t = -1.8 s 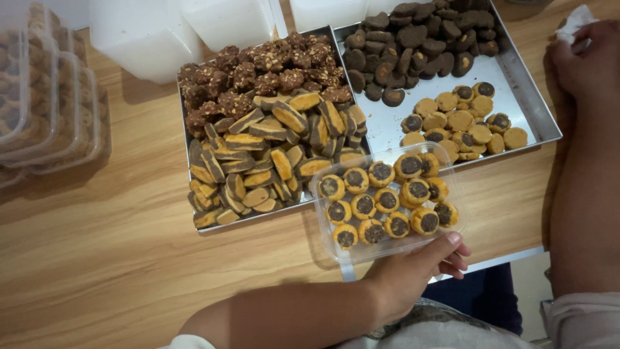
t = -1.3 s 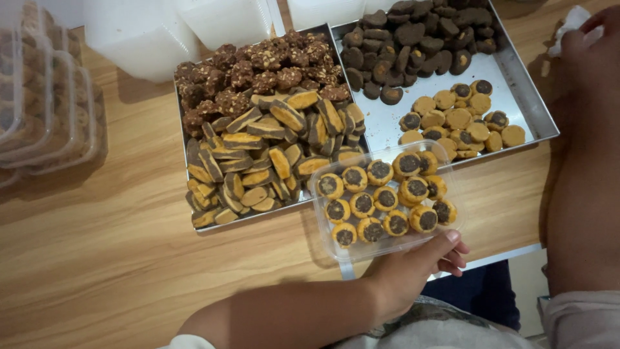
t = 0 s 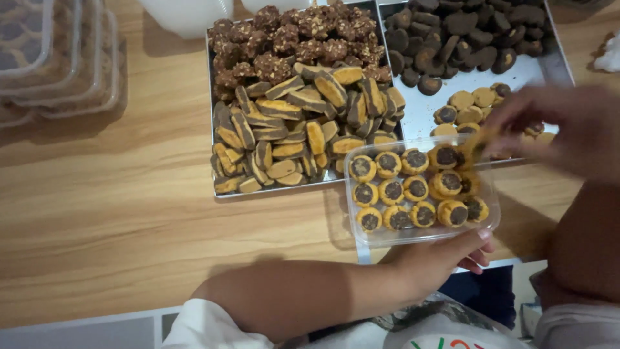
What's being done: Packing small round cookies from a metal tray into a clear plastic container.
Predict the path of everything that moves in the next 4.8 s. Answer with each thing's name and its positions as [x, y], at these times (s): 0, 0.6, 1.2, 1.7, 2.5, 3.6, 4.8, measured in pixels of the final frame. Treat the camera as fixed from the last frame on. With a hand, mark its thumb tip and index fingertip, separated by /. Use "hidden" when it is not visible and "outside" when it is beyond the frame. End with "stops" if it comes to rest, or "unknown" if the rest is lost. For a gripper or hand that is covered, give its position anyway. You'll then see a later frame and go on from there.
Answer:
round chocolate-centered cookie: [477, 145] [426, 216] stops
round chocolate-centered cookie: hidden hidden [503, 91] [503, 91] [454, 177] [421, 188] [421, 188]
right hand: [490, 156]/[486, 135] [446, 217]/[426, 207] [516, 84]/[520, 77] [508, 91]/[510, 86] [471, 180]/[455, 159] [493, 117]/[493, 111] [479, 117]/[478, 106]

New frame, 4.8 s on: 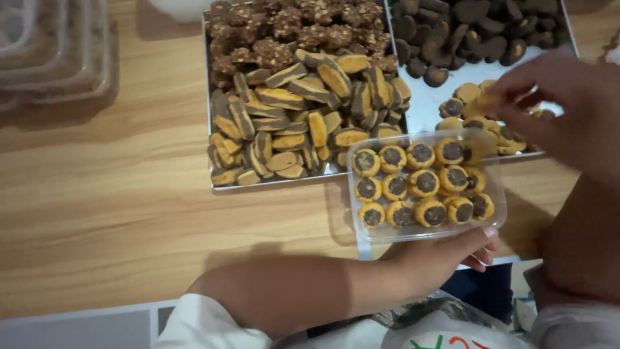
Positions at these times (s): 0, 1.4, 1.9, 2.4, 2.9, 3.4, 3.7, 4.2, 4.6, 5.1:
clear plastic cookie container: [426, 185] [428, 184] [430, 181] [429, 183] [433, 183] [431, 183] [429, 183] [430, 182] [433, 179] [440, 179]
round chocolate-centered cookie: [487, 101] [415, 154] stops
round chocolate-centered cookie: hidden hidden [472, 109] [413, 179] [399, 185] stops
round chocolate-centered cookie: hidden hidden hidden [451, 97] [451, 97] [451, 97] [464, 95] [441, 118] [366, 213] [372, 216]
left hand: [489, 228]/[494, 244] [493, 225]/[497, 242] [492, 225]/[496, 247] [490, 224]/[489, 237] [489, 255]/[482, 227] [493, 225]/[496, 245] [491, 224]/[498, 240] [494, 225]/[502, 230] [487, 222]/[491, 232] [426, 194]/[430, 201]
right hand: [487, 110]/[486, 97] [481, 81]/[480, 74] [479, 111]/[479, 101] [417, 200]/[414, 178] [410, 201]/[401, 197] [482, 103]/[480, 98] [476, 90]/[473, 89] [451, 133]/[450, 117] [393, 225]/[375, 224] [401, 232]/[381, 227]

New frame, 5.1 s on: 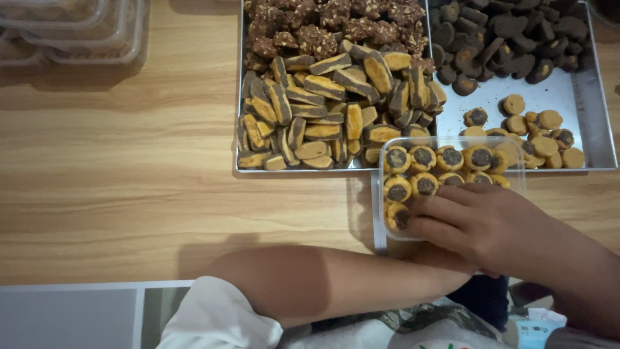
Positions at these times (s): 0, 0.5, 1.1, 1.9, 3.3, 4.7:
round chocolate-centered cookie: [513, 105] [513, 105] [513, 105] [512, 105] [424, 215] [425, 217]
left hand: [436, 201]/[439, 209] [402, 201]/[405, 208] [496, 234]/[495, 239] [511, 233]/[512, 245] [496, 259]/[491, 268] [507, 234]/[508, 255]
right hand: [426, 234]/[406, 228] [433, 221]/[408, 206] [428, 221]/[404, 203] [520, 103]/[524, 94] [453, 245]/[437, 225] [575, 77]/[568, 58]

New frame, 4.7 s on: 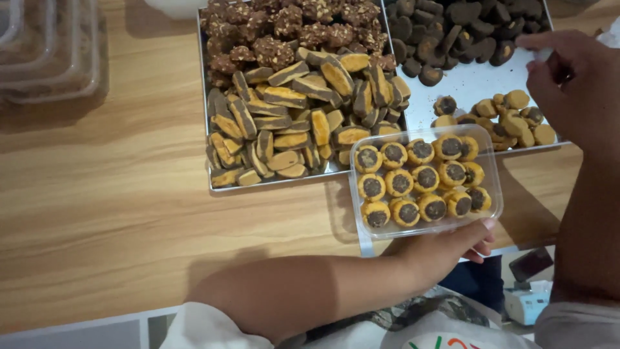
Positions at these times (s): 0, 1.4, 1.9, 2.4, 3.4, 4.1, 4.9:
clear plastic cookie container: [425, 181] [425, 181] [429, 180] [429, 181] [427, 190] [418, 187] [438, 200]
clear plastic lid: hidden hidden hidden hidden [426, 182] [418, 183] [438, 197]
left hand: [486, 220]/[492, 240] [488, 220]/[492, 228] [491, 219]/[493, 230] [491, 219]/[493, 236] [504, 243]/[495, 243] [477, 223]/[482, 233] [491, 250]/[495, 270]

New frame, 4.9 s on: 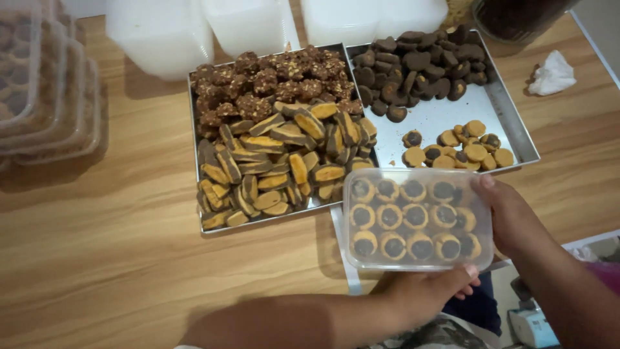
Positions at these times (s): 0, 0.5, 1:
clear plastic cookie container: [418, 221] [438, 224] [521, 225]
clear plastic lid: [418, 218] [438, 221] [522, 224]
left hand: [469, 265]/[476, 285] [485, 279]/[478, 275] [445, 236]/[452, 259]
right hand: [477, 177]/[450, 194] [507, 191]/[467, 197] [604, 202]/[550, 191]

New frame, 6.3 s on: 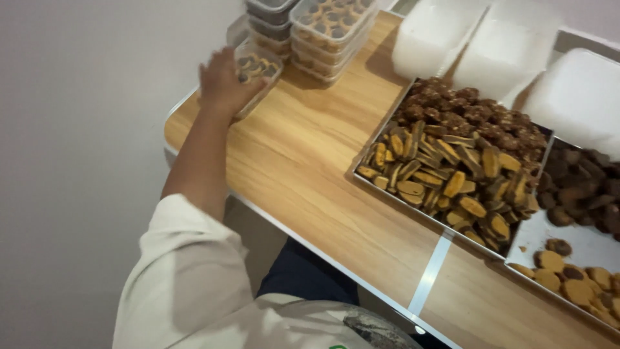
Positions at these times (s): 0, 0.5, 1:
left hand: [266, 82]/[233, 48] [410, 98]/[415, 82] [466, 61]/[475, 61]

